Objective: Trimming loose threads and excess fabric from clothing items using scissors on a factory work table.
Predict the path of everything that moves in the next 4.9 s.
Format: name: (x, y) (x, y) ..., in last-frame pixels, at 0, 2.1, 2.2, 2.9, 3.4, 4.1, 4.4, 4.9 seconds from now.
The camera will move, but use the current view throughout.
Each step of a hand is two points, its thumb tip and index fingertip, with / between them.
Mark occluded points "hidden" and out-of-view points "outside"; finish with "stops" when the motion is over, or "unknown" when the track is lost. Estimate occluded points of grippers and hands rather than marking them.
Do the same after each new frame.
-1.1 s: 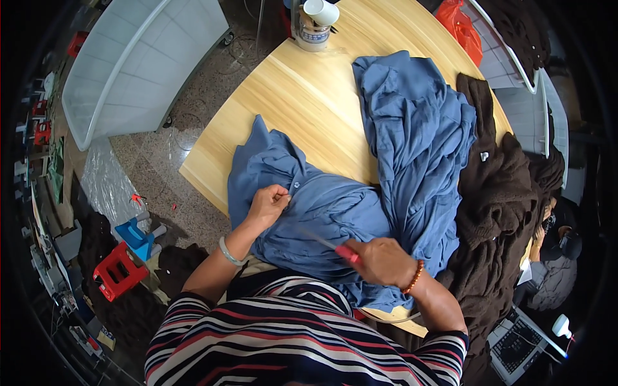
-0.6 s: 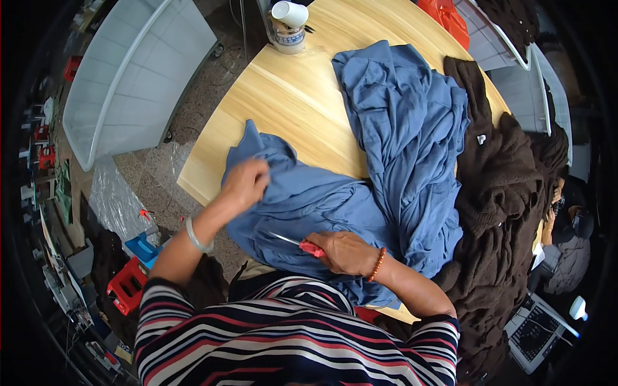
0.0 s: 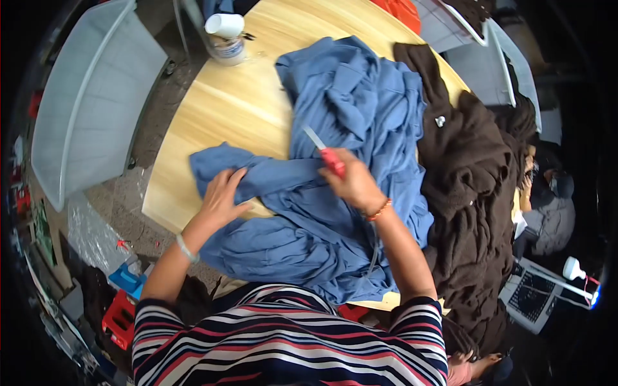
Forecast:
red-handled trimming tool: (327, 154) (329, 269) (329, 268) (315, 249) (285, 216) (293, 221) (309, 245) (266, 224)
blue collared shirt: (290, 183) (286, 247) (287, 241) (285, 230) (269, 233) (265, 231) (279, 220) (325, 222)
left hand: (248, 206)/(242, 169) (281, 209)/(265, 196) (280, 203)/(263, 191) (262, 196)/(257, 199) (241, 190)/(243, 193) (249, 194)/(250, 195) (270, 210)/(267, 210) (271, 132)/(273, 132)
right hand: (323, 172)/(326, 153) (334, 281)/(332, 266) (334, 281)/(333, 265) (322, 262)/(320, 246) (292, 230)/(296, 216) (302, 235)/(307, 221) (315, 257)/(318, 245) (283, 233)/(280, 226)

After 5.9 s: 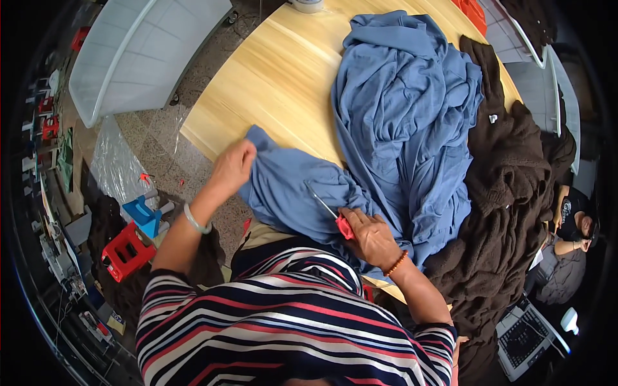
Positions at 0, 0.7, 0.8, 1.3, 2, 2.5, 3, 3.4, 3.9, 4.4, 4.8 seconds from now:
red-handled trimming tool: (340, 221) (431, 166) (429, 168) (481, 135) (338, 154) (477, 154) (475, 160) (459, 158) (438, 182) (436, 149) (445, 163)
blue collared shirt: (304, 193) (340, 180) (338, 179) (357, 113) (399, 117) (420, 135) (425, 132) (416, 130) (416, 123) (409, 126) (402, 122)
left hand: (252, 152)/(251, 151) (281, 181)/(277, 147) (275, 176)/(268, 146) (254, 36)/(274, 20) (324, 120)/(324, 119) (385, 112)/(394, 85) (420, 61)/(425, 65) (401, 84)/(395, 85) (411, 95)/(407, 95) (391, 87)/(389, 80) (357, 116)/(359, 99)
right hand: (350, 236)/(343, 209) (420, 183)/(426, 161) (419, 189)/(424, 166) (462, 151)/(468, 128) (332, 174)/(347, 154) (452, 163)/(459, 150) (457, 166)/(463, 156) (448, 166)/(454, 159) (436, 188)/(444, 181) (429, 158)/(436, 156) (437, 174)/(443, 164)

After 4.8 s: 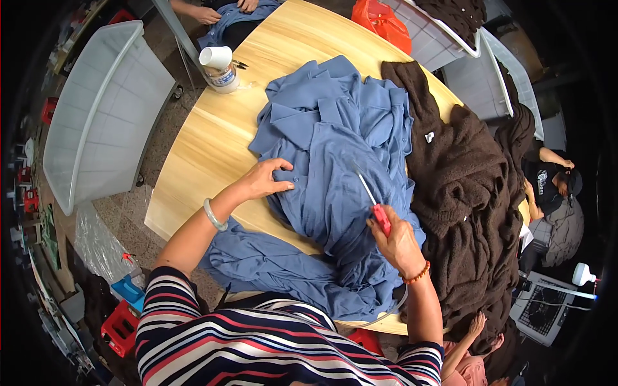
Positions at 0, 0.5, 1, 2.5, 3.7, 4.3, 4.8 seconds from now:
red-handled trimming tool: (378, 210) (309, 227) (320, 221) (328, 221) (322, 231) (317, 272) (295, 281)
blue collared shirt: (328, 183) (337, 185) (331, 175) (341, 171) (353, 150) stops
blue collared shirt: hidden hidden hidden hidden (273, 228) (272, 241) (280, 235)
left hand: (290, 185)/(290, 167) (281, 182)/(280, 178) (251, 171)/(267, 156) (293, 42)/(302, 45) (229, 228)/(228, 221) (245, 232)/(241, 220) (243, 243)/(234, 230)
right hand: (370, 224)/(377, 211) (314, 238)/(324, 230) (323, 234)/(332, 223) (334, 239)/(336, 221) (318, 252)/(321, 227) (323, 283)/(317, 265) (301, 290)/(299, 276)

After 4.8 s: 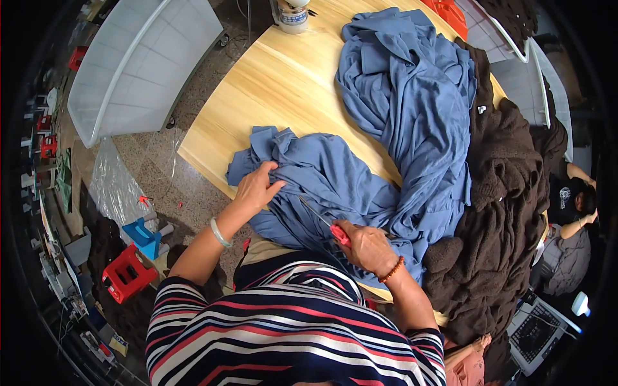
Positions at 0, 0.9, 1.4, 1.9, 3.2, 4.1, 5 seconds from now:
red-handled trimming tool: (335, 230) (337, 245) (324, 244) (328, 234) (322, 233) (407, 113) (388, 192)
blue collared shirt: (323, 181) (320, 185) (321, 185) (319, 186) (319, 181) (398, 136) (408, 121)
blue collared shirt: hidden hidden hidden hidden hidden (324, 239) (312, 206)
left hand: (282, 184)/(274, 169) (289, 206)/(285, 196) (282, 203)/(274, 192) (271, 172)/(271, 175) (279, 200)/(274, 201) (429, 53)/(421, 42) (246, 132)/(245, 121)
right hand: (339, 241)/(339, 225) (346, 254)/(344, 239) (333, 252)/(330, 238) (330, 246)/(331, 230) (325, 241)/(330, 233) (395, 130)/(403, 129) (385, 205)/(385, 188)

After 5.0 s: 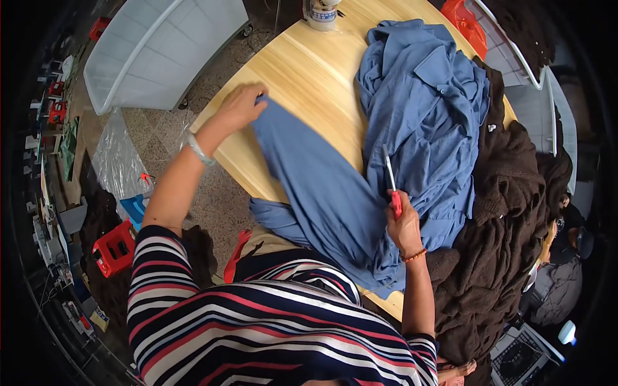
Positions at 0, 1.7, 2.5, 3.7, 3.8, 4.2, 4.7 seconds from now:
red-handled trimming tool: (395, 195) (365, 197) (368, 217) (376, 225) (368, 228) (349, 230) (364, 199)
blue collared shirt: (323, 193) (351, 170) (349, 168) (349, 175) (348, 174) (355, 177) (423, 146)
left hand: (264, 117)/(264, 107) (332, 138)/(329, 141) (326, 168)/(327, 160) (315, 180)/(320, 158) (320, 170)/(322, 159) (325, 155)/(322, 157) (431, 44)/(436, 46)
right hand: (391, 208)/(393, 191) (361, 209)/(369, 197) (365, 229)/(371, 214) (375, 237)/(380, 222) (370, 242)/(373, 227) (359, 239)/(362, 228) (369, 211)/(370, 194)

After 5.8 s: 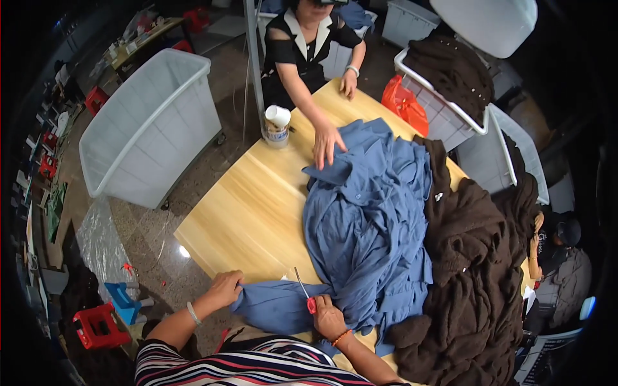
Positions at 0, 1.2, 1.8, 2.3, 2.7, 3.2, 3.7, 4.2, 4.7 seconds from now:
red-handled trimming tool: (309, 300) (319, 277) (377, 311) (351, 333) (360, 327) (395, 340) (363, 320) (321, 260) (322, 283)
blue collared shirt: (280, 306) (271, 271) (270, 282) (297, 279) (293, 273) (274, 285) (297, 276) (291, 268) (291, 268)
left hand: (241, 285)/(240, 281) (232, 289)/(229, 266) (223, 223)/(228, 214) (234, 263)/(242, 252) (258, 225)/(251, 203) (218, 190)/(221, 192) (297, 256)/(300, 236) (303, 253)/(306, 231) (301, 252)/(305, 229)
right hand: (316, 310)/(316, 300) (324, 286)/(324, 276) (367, 327)/(374, 313) (351, 342)/(356, 331) (358, 341)/(362, 327) (385, 353)/(388, 341) (358, 329)/(365, 314) (316, 266)/(325, 261) (317, 292)/(323, 284)

